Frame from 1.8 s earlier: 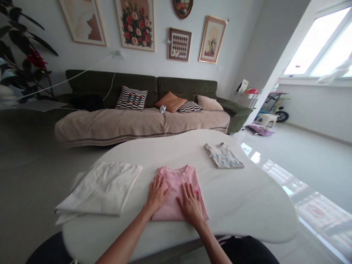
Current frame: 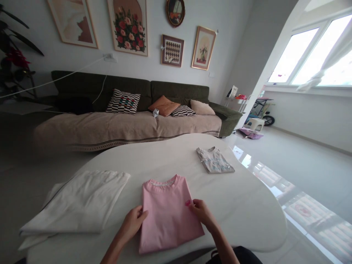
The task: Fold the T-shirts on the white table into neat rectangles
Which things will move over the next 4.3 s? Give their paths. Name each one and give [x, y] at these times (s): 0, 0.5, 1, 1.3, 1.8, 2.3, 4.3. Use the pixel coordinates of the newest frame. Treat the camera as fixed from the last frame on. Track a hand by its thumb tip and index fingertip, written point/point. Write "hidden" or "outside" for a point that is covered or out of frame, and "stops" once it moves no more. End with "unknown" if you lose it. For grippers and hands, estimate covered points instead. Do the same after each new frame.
pink T-shirt: [168, 215] [213, 177] [216, 160] stops
white T-shirt with red print: [83, 202] [83, 202] [83, 202] [83, 202] [83, 202] [83, 199] [174, 142]
left hand: [149, 210]/[148, 214] [194, 171]/[194, 168] [204, 161]/[201, 156] [207, 167]/[202, 159] [168, 188]/[168, 181] [112, 191]/[114, 192] [116, 122]/[123, 115]
right hand: [188, 200]/[190, 209] [229, 172]/[226, 174] [229, 158]/[229, 157] [232, 158]/[231, 155] [208, 168]/[207, 165] [173, 227]/[171, 221] [226, 126]/[229, 118]

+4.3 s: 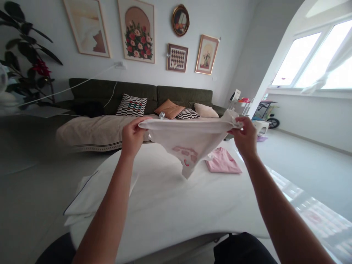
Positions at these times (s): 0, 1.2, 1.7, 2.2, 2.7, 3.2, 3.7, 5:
white T-shirt with red print: [188, 141] [177, 189] [176, 184] [176, 179] [174, 180] [174, 179] [174, 177] [174, 190]
left hand: [148, 124]/[152, 120] [168, 186]/[167, 176] [168, 186]/[166, 176] [169, 185]/[167, 175] [169, 185]/[166, 175] [169, 185]/[166, 175] [169, 186]/[166, 175] [146, 231]/[151, 231]
right hand: [231, 128]/[233, 122] [212, 175]/[213, 178] unknown

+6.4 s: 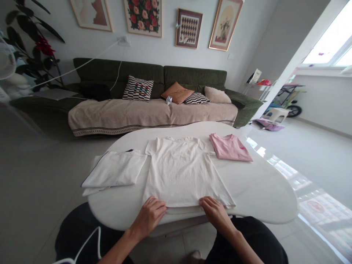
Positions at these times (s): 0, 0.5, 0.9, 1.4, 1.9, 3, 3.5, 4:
white T-shirt with red print: [183, 172] [184, 169] [185, 167] [184, 168] [183, 167] [195, 173] hidden [206, 77]
left hand: [165, 213]/[168, 212] [166, 196]/[169, 198] [168, 195]/[170, 192] [164, 188]/[167, 193] [178, 198]/[180, 194] [156, 150]/[161, 148] [118, 91]/[120, 87] [128, 63]/[131, 63]
right hand: [204, 206]/[199, 208] [196, 209]/[196, 201] [206, 191]/[202, 193] [206, 185]/[202, 186] [205, 182]/[203, 184] [237, 141]/[232, 140] outside [282, 61]/[274, 73]

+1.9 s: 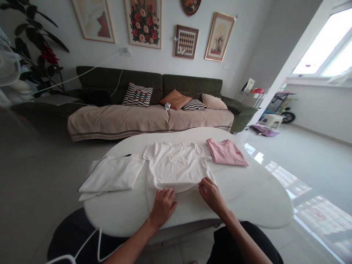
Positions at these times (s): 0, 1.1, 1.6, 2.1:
white T-shirt with red print: [180, 171] [188, 172] [211, 141] [190, 110]
left hand: [175, 203]/[177, 198] [154, 154]/[159, 152] [120, 100]/[122, 97] [130, 76]/[133, 75]
right hand: [201, 186]/[199, 188] [230, 146]/[226, 145] [346, 38]/[332, 51] [262, 76]/[258, 85]

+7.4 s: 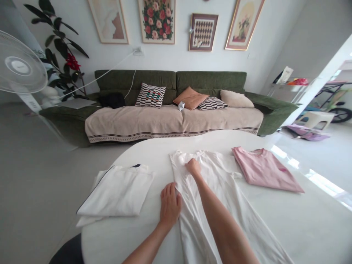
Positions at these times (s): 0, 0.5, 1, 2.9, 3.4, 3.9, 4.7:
white T-shirt with red print: [212, 199] [217, 198] [216, 194] hidden [210, 204] [206, 205] [199, 199]
left hand: [178, 196]/[178, 184] [179, 202]/[182, 186] [180, 200]/[183, 188] [196, 178]/[193, 168] [195, 177]/[194, 168] [195, 177]/[194, 168] [194, 178]/[192, 170]
right hand: [189, 164]/[190, 163] [192, 164]/[193, 160] [189, 156]/[191, 157] unknown

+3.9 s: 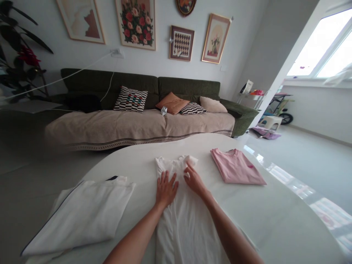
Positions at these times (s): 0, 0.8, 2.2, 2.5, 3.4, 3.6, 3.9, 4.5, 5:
white T-shirt with red print: [188, 211] [181, 206] [189, 235] [189, 229] [185, 232] [185, 232] [185, 232] [194, 257] [185, 217]
left hand: [177, 184]/[176, 174] [176, 184]/[175, 176] [174, 176]/[173, 167] [191, 185]/[190, 177] [198, 192]/[191, 176] [200, 225]/[191, 196] outside [171, 263]/[176, 249] [170, 184]/[170, 184]
right hand: [187, 178]/[185, 174] [177, 163]/[174, 159] outside outside outside outside/[211, 260] outside outside/[225, 249] [201, 185]/[198, 186]

